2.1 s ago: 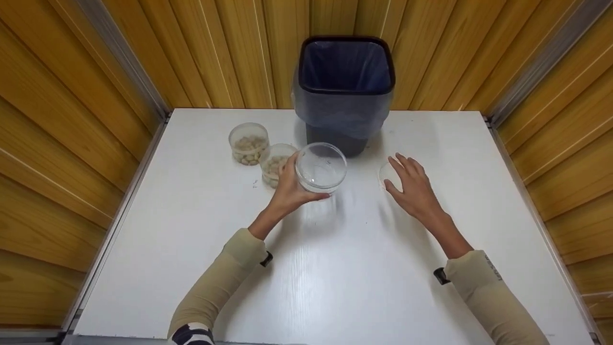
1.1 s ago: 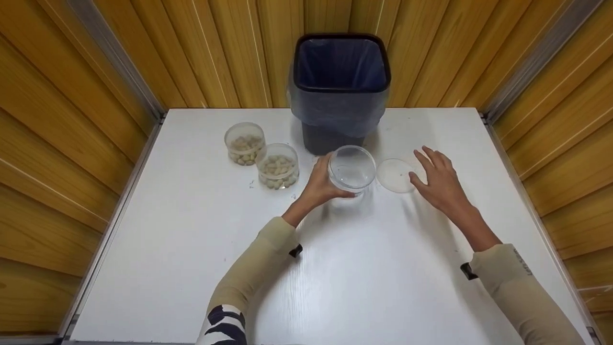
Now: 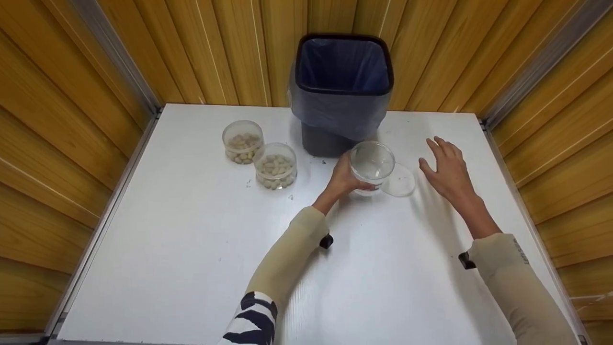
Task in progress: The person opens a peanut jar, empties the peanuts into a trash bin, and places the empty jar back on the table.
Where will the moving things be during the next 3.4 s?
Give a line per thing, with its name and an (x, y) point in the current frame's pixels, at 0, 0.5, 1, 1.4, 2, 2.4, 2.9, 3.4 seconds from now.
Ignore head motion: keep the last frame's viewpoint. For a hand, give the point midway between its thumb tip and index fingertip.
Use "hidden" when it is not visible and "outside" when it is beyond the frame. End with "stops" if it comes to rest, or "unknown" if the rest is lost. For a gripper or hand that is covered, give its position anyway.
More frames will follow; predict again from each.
empty clear plastic jar: (371, 166) (369, 178) (375, 180) (379, 169) (376, 167) stops
clear round plastic lid: (398, 180) (398, 180) (403, 175) (409, 170) (409, 170) (409, 170) (409, 170) hidden
left hand: (371, 171) (367, 184) (373, 185) (379, 174) (376, 172) (374, 171) (365, 168) (330, 172)

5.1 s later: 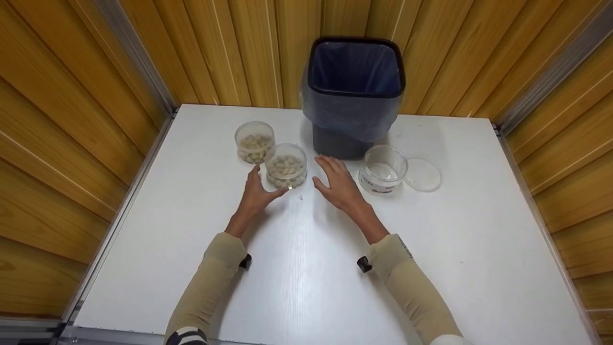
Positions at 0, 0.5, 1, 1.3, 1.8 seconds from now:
right hand: (320, 171) (309, 177) (307, 179) (310, 178) (312, 176)

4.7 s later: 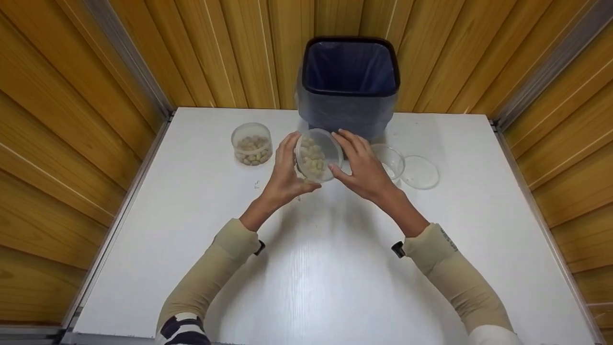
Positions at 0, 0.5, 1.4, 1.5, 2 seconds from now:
clear round plastic lid: (319, 154) (324, 158) (323, 165) (323, 164) (332, 160)
left hand: (315, 164) (322, 167) (324, 170) (325, 170) (328, 166)
right hand: (336, 153) (323, 153) (319, 166) (319, 167) (326, 159)

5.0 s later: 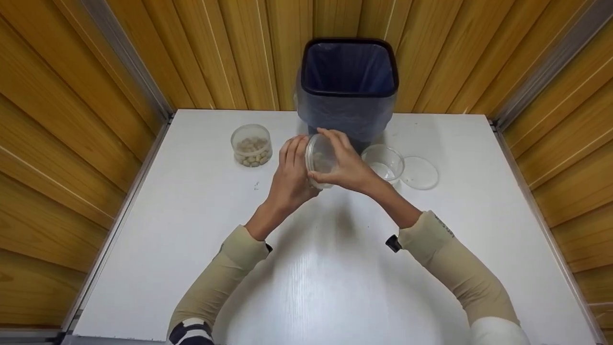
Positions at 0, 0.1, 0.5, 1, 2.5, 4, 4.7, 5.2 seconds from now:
clear plastic peanut jar: (311, 162) (312, 162) (312, 167) (310, 168) (278, 161) (290, 176) stops
clear round plastic lid: (322, 160) (323, 160) (323, 166) (324, 167) (328, 176) (329, 177) (335, 176) (335, 176)
left hand: (321, 167) (321, 168) (321, 171) (320, 172) (281, 167) (292, 181) stops
right hand: (319, 155) (319, 158) (319, 169) (320, 172) (329, 176) (332, 181) (341, 168) (397, 117)

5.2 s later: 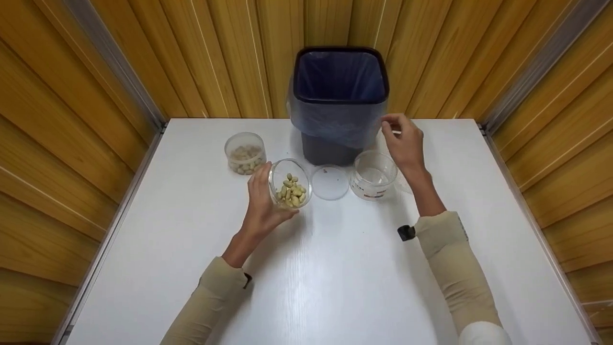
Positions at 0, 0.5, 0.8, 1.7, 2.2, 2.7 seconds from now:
clear plastic peanut jar: (287, 185) (289, 184) (288, 184) (290, 185) (287, 179) (270, 154)
left hand: (290, 192) (291, 191) (291, 191) (291, 192) (288, 186) (274, 163)
right hand: (388, 123) (395, 99) (393, 98) stops

